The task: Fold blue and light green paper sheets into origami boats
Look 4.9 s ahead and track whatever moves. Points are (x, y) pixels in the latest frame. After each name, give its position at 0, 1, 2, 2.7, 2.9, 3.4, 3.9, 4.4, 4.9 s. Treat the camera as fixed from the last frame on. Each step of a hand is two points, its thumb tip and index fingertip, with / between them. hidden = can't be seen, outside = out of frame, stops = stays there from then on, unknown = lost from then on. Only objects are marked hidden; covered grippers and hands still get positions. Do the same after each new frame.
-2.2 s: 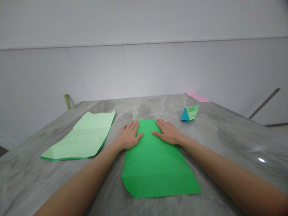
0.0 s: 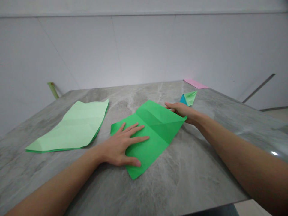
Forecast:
bright green paper sheet: (148, 132) (144, 142) (150, 130) (151, 127) (151, 127) (154, 128) (154, 126) (151, 125) (151, 124)
left hand: (138, 169)/(149, 139) (129, 125)/(125, 109) (134, 140)/(136, 124) (135, 134)/(132, 143) (133, 137)/(130, 145) (136, 146)/(134, 134) (133, 143)/(136, 134) (137, 146)/(138, 128) (136, 143)/(140, 129)
right hand: (165, 103)/(162, 110) (147, 134)/(142, 129) unknown

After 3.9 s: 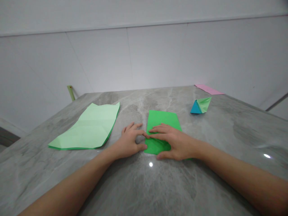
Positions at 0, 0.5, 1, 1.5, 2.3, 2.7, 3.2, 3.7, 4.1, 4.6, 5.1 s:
bright green paper sheet: (166, 131) (163, 130) (162, 130) (158, 131) (159, 132) (172, 153) (178, 164) (179, 167) (181, 168) (181, 168) (185, 169)
left hand: (145, 147)/(148, 138) (149, 152)/(149, 133) (148, 148)/(151, 134) (146, 140)/(148, 134) (148, 144)/(149, 133) (155, 163)/(161, 141) (160, 185)/(162, 140) (159, 185)/(159, 137) (161, 181)/(160, 137) (163, 157)/(156, 133) (160, 156)/(157, 137)
right hand: (158, 160)/(148, 138) (160, 159)/(150, 140) (162, 158)/(151, 142) (163, 159)/(151, 146) (160, 156)/(161, 161) (161, 145)/(159, 145) (157, 129)/(156, 126) (159, 129)/(160, 129) (157, 128)/(160, 130) stops

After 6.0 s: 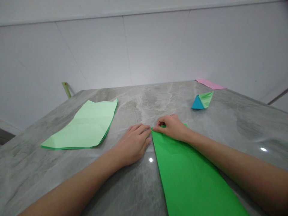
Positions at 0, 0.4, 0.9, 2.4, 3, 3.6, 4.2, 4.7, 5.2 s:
bright green paper sheet: (190, 170) (190, 170) (184, 158) (160, 134) (161, 134) (162, 131) stops
left hand: (151, 139)/(154, 133) (158, 150)/(155, 132) (163, 159)/(165, 139) (151, 163)/(148, 123) (169, 153)/(157, 125) (174, 144)/(158, 120) (175, 144)/(161, 121) (175, 145)/(171, 125) unknown
right hand: (153, 128)/(158, 130) (152, 127)/(157, 130) (157, 121)/(161, 123) (150, 147)/(146, 126) (155, 131)/(155, 118) (158, 121)/(163, 111) (163, 123)/(166, 113) (174, 135)/(172, 122) (185, 154)/(181, 135)

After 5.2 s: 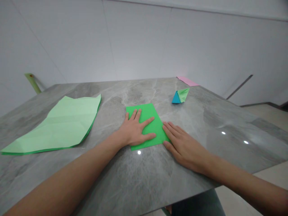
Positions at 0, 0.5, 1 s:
right hand: (164, 142)/(161, 127) (171, 158)/(167, 138) (172, 155)/(167, 137)

